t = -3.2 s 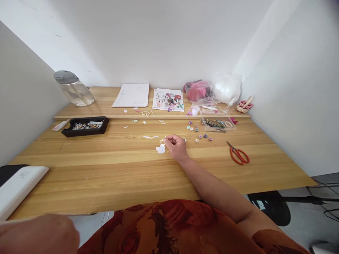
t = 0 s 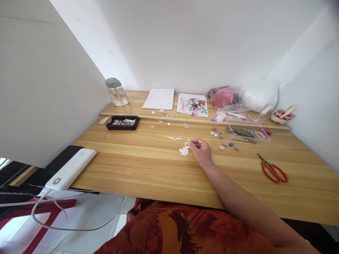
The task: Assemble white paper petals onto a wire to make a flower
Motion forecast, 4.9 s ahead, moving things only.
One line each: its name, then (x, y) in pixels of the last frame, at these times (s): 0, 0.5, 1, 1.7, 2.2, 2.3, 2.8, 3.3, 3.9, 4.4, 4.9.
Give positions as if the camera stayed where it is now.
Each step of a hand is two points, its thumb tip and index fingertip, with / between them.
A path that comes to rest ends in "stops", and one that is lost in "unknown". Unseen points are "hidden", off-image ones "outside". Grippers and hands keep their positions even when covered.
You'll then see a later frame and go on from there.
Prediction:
right hand: (188, 142)/(189, 144) (189, 143)/(190, 144) (188, 141)/(189, 144) (186, 136)/(187, 139) (185, 137)/(187, 140) (185, 138)/(186, 140) (186, 137)/(186, 140) (184, 138)/(186, 141) (184, 138)/(184, 140) (184, 138)/(185, 140) (185, 137)/(187, 140)

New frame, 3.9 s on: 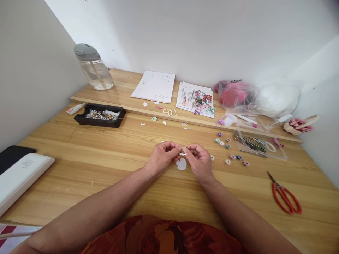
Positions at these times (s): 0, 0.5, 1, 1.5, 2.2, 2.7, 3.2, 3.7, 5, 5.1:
left hand: (184, 148)/(181, 150) (184, 148)/(182, 150) (180, 143)/(182, 149) (175, 137)/(183, 146) (183, 149)/(183, 148) (184, 149)/(181, 150) (182, 147)/(179, 149) stops

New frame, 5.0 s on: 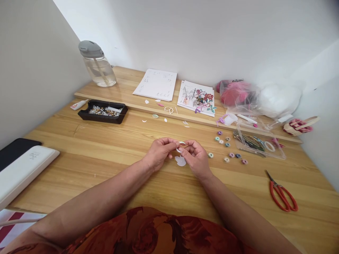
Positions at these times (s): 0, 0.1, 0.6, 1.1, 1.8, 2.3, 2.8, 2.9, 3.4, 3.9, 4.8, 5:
white paper petal strip on wire: (181, 147) (180, 148) (180, 150) (181, 149) (180, 148) (184, 152) (184, 152) (183, 151) (182, 148) (194, 134) (187, 129) (189, 130)
left hand: (182, 144)/(179, 146) (182, 143)/(179, 146) (184, 145)/(180, 147) (183, 145)/(180, 148) (182, 144)/(177, 147) (185, 151)/(181, 153) (186, 150)/(182, 153) (185, 147)/(181, 150) (183, 140)/(178, 143) (197, 128)/(189, 132) (188, 117)/(182, 121) (190, 122)/(184, 124)
right hand: (180, 149)/(183, 145) (181, 148)/(183, 146) (184, 145)/(185, 148) (184, 145)/(185, 149) (184, 152)/(182, 152) (187, 146)/(187, 147) (186, 146)/(185, 148) (185, 147)/(184, 149) (187, 152)/(183, 151) (200, 124)/(198, 125) (190, 131)/(189, 133) (196, 128)/(193, 128)

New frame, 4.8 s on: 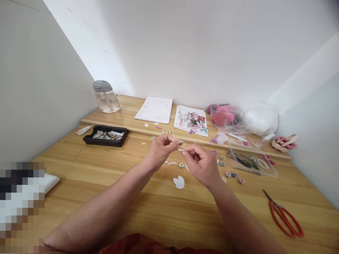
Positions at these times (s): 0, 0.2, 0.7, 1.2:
left hand: (182, 142)/(178, 144) (184, 146)/(180, 147) (188, 149)/(183, 152) (182, 147)/(177, 149)
right hand: (185, 153)/(184, 155) (189, 151)/(187, 151) (188, 146)/(189, 148) (181, 156)/(181, 158)

